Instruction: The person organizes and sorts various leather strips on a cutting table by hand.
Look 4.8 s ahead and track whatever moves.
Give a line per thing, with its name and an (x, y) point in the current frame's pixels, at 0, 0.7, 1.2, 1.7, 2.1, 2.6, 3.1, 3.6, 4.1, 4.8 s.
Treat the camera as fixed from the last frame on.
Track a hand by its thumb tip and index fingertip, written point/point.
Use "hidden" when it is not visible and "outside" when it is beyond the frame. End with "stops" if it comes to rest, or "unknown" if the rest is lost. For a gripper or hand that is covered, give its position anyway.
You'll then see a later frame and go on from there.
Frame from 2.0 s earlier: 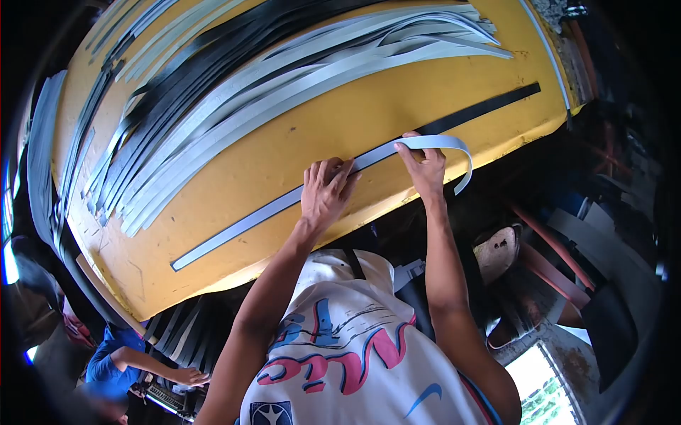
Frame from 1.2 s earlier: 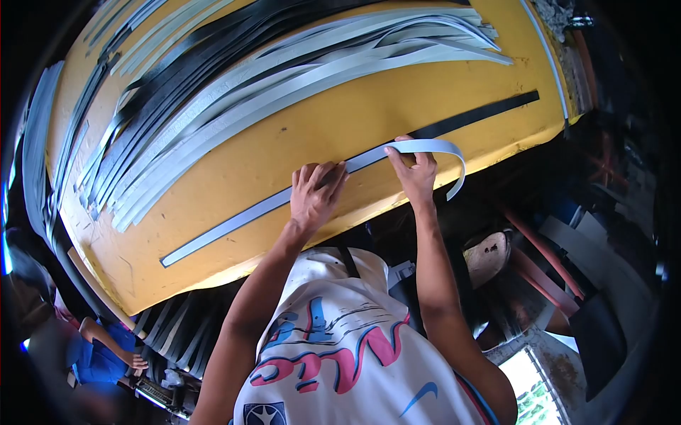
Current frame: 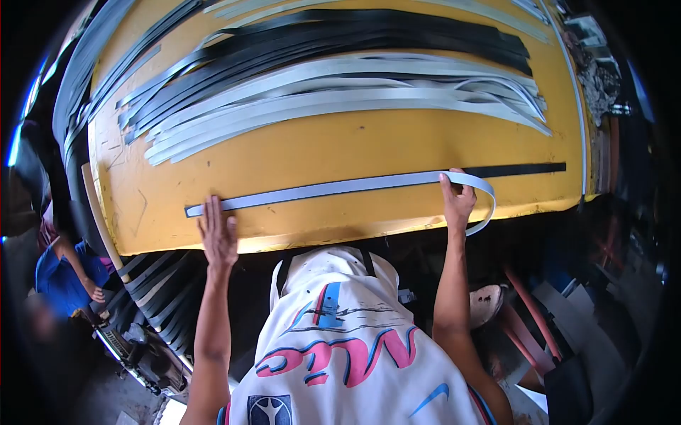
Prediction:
light gray leather strip: (356, 185) (379, 181) (438, 176) (459, 176) (458, 174) (466, 173) stops
left hand: (233, 217)/(216, 198) (437, 205)/(428, 169) (431, 201)/(423, 168) (442, 182)/(445, 167) (446, 182)/(448, 170) (458, 181)/(460, 170) stops
right hand: (444, 175)/(451, 170) (449, 176)/(449, 171) (541, 190)/(537, 180) (538, 185)/(537, 179) (530, 183)/(531, 178) (529, 176)/(529, 172) (525, 173)/(526, 169) (520, 171)/(521, 167) stops

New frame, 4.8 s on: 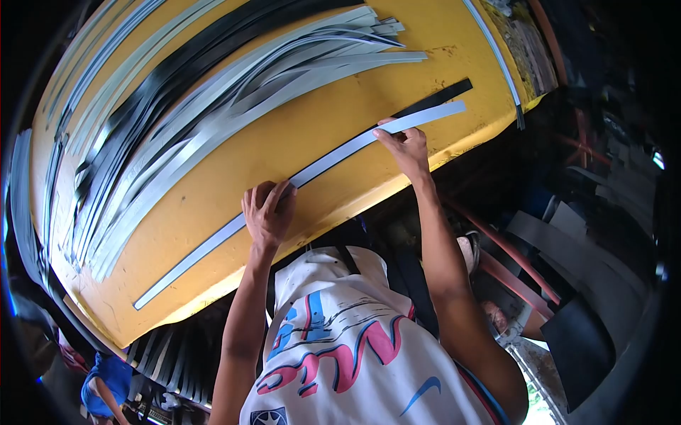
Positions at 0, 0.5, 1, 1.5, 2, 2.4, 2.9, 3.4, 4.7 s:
light gray leather strip: (300, 178) (302, 178) (301, 178) (300, 180) (298, 181) (291, 186) (306, 177) (305, 178) (348, 147)
left hand: (291, 192)/(286, 182) (291, 192)/(286, 183) (339, 161)/(333, 150) (342, 158)/(338, 147) (344, 158)/(340, 148) (343, 158)/(339, 149) (374, 176)/(366, 139) (266, 242)/(248, 208) (380, 138)/(381, 121)
right hand: (377, 133)/(381, 126) (377, 133)/(382, 127) (377, 132)/(382, 125) (376, 131)/(381, 124) (375, 133)/(383, 125) (375, 132)/(382, 126) (376, 133)/(384, 125) (376, 135)/(383, 130) (434, 102)/(433, 101)

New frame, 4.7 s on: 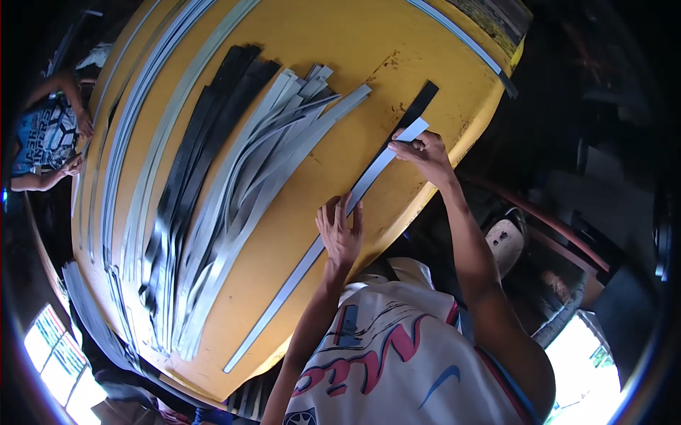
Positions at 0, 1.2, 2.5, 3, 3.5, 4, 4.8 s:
light gray leather strip: (328, 234) (331, 236) (324, 237) (335, 222) (337, 221) (340, 217) (347, 211)
left hand: (357, 205)/(348, 193) (358, 201)/(351, 193) (359, 202)/(351, 193) (375, 181)/(366, 170) (376, 178)/(369, 169) (375, 180)/(373, 160) (379, 186)/(392, 157)
right hand: (393, 145)/(394, 140) (392, 143)/(398, 135) (391, 141)/(396, 134) (391, 140)/(396, 132) (391, 140)/(397, 130) (390, 142)/(397, 135) (407, 120)/(412, 115)

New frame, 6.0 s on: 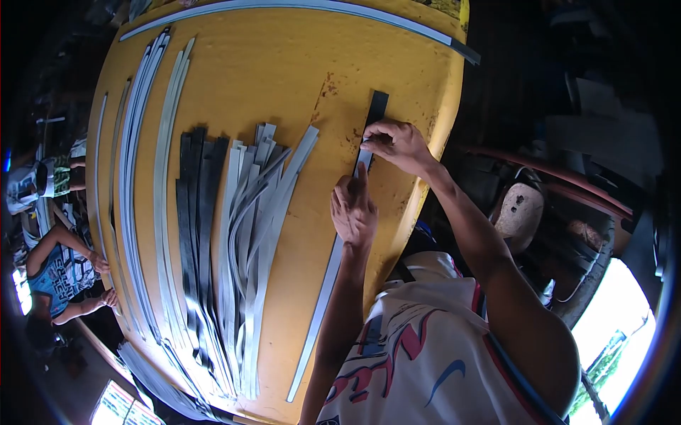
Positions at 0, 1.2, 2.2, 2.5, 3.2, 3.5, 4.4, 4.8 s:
light gray leather strip: (337, 250) (338, 252) (338, 248) (338, 252) (325, 298) (320, 300) (308, 342) (317, 312)
left hand: (358, 191)/(362, 164) (359, 190)/(364, 161) (360, 190)/(363, 161) (362, 192)/(362, 164) (367, 272)/(337, 257) (357, 276)/(329, 262) (286, 392)/(287, 399) (283, 391)/(283, 400)
right hand: (365, 146)/(370, 137) (376, 129)/(372, 122) (376, 141)/(386, 118) (370, 134)/(386, 119) (345, 295)/(329, 271) (352, 247)/(333, 217) (353, 156)/(364, 114) (365, 114)/(360, 95)

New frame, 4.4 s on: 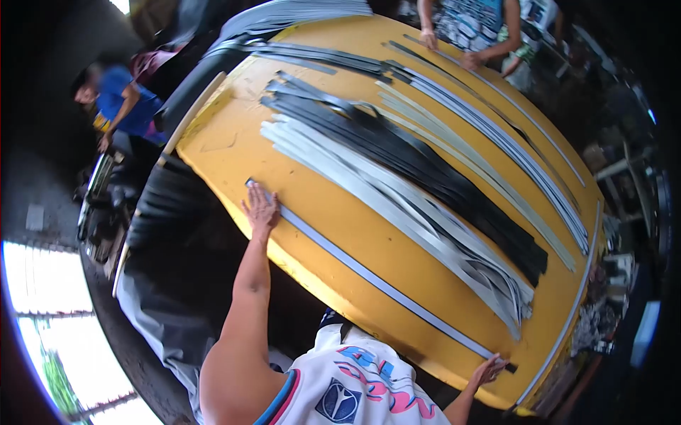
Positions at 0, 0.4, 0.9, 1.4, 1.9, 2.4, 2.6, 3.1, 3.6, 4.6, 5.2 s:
light gray leather strip: (372, 278) (411, 304) (424, 314) (436, 321) (401, 298) (410, 336) (432, 368) (566, 342) (568, 339) (566, 326) (570, 318)
black leather backing strip: (381, 285) (381, 285) (381, 285) (381, 285) (393, 281) (397, 318) (404, 341) (541, 322) (551, 328) (559, 328) (567, 325)
left hand: (274, 194)/(255, 184) (276, 189)/(254, 178) (399, 324)/(409, 303) (407, 325)/(410, 303) (440, 347)/(437, 349) (362, 285)/(371, 285) (335, 271)/(342, 260) (646, 298)/(644, 290) (528, 373)/(540, 355) (518, 373)/(525, 361) unknown
right hand: (498, 355)/(509, 361) (507, 361)/(513, 358) (412, 342)/(431, 324) (490, 375)/(508, 364) (482, 364)/(490, 359) (494, 413)/(495, 406) (484, 423)/(485, 418) outside (504, 416)/(513, 411) (528, 383)/(537, 379) (525, 385)/(534, 380)

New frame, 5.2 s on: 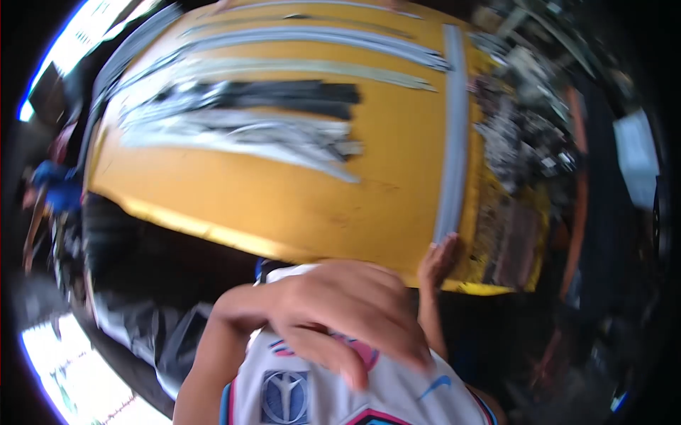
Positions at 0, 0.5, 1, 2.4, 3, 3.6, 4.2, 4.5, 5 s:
black leather strip: hidden hidden hidden (215, 96) (211, 84) (153, 83) (115, 150) (150, 182) (209, 199)
left hand: (349, 395)/(411, 362) (116, 338)/(143, 332) (85, 202)/(90, 205) (189, 269)/(192, 269) (202, 183)/(208, 183) (150, 85)/(158, 73) (72, 132)/(76, 126) (110, 163)/(116, 161) (155, 189)/(146, 179)
right hand: (435, 245)/(449, 236) (387, 217)/(403, 207) (258, 125)/(262, 120) (328, 69)/(333, 72) (291, 53)/(293, 56) (198, 52)/(202, 56) (243, 178)/(261, 169) (316, 230)/(341, 227) (398, 245)/(410, 244)

